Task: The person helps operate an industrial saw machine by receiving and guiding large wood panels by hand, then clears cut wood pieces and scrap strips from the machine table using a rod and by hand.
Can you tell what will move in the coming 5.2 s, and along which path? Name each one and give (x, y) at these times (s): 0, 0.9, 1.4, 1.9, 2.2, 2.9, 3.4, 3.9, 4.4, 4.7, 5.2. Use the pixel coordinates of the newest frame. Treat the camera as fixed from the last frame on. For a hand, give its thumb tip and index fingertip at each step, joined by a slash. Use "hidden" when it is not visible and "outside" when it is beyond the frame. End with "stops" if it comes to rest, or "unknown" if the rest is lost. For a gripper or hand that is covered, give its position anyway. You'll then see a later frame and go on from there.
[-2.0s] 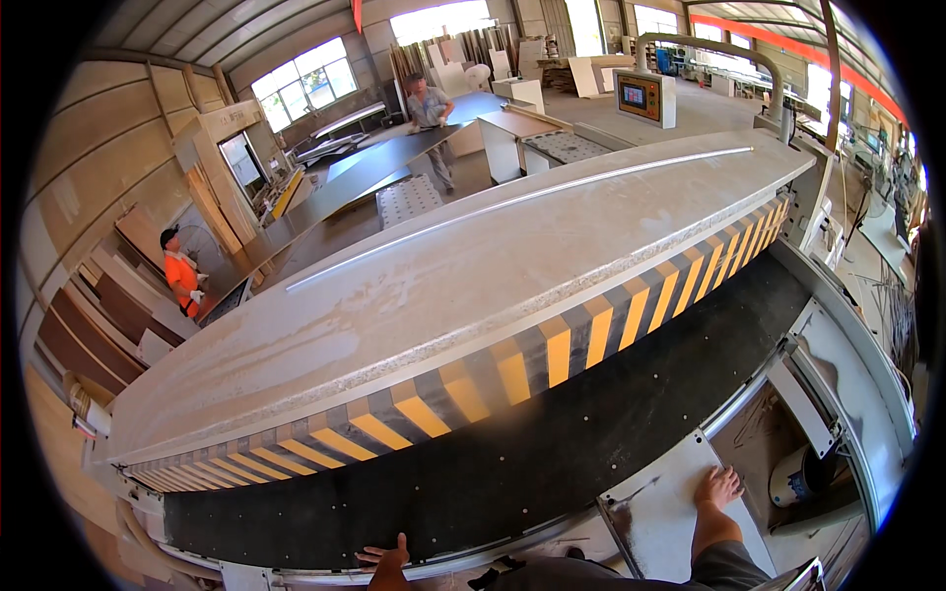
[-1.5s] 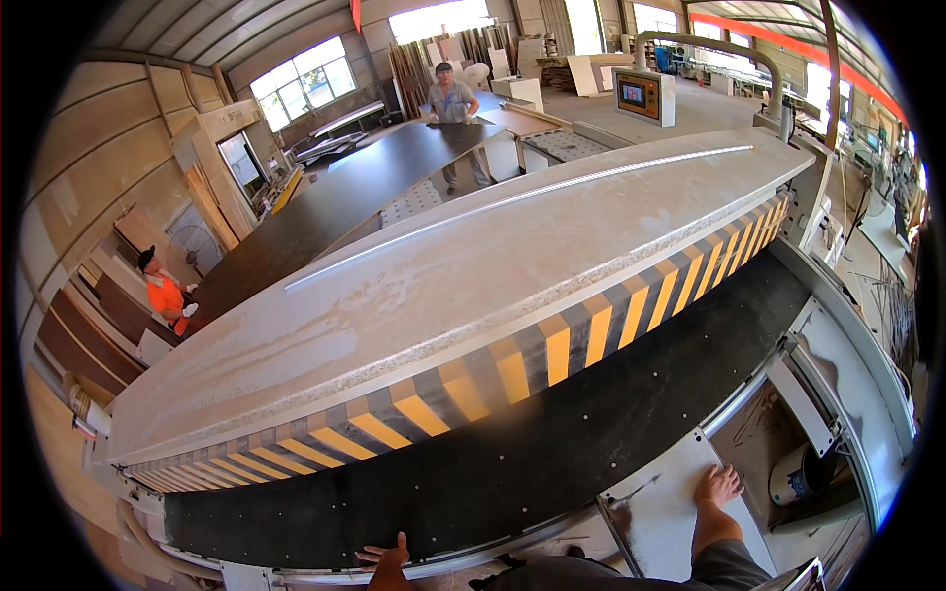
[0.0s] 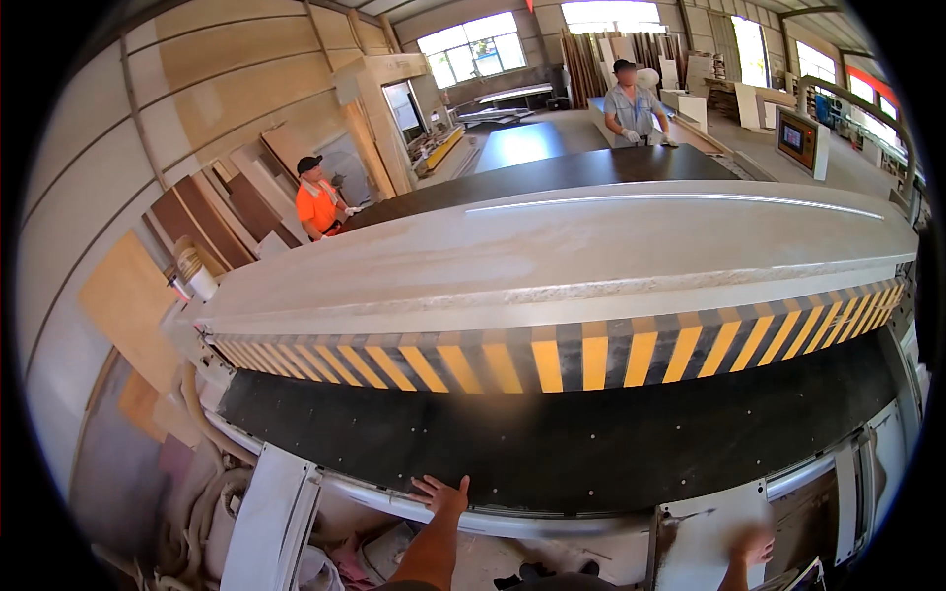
right hand: (762, 525)/(774, 531) (751, 572)/(769, 575) stops

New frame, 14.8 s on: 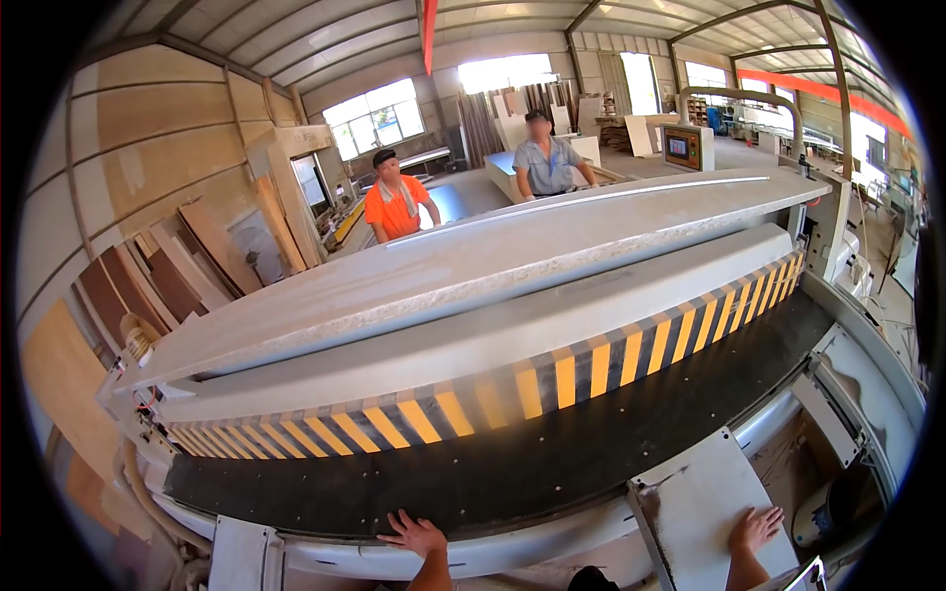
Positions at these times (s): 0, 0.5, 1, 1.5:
left hand: (420, 519)/(401, 512) (419, 519)/(401, 511) (472, 511)/(459, 490) (573, 446)/(574, 424)

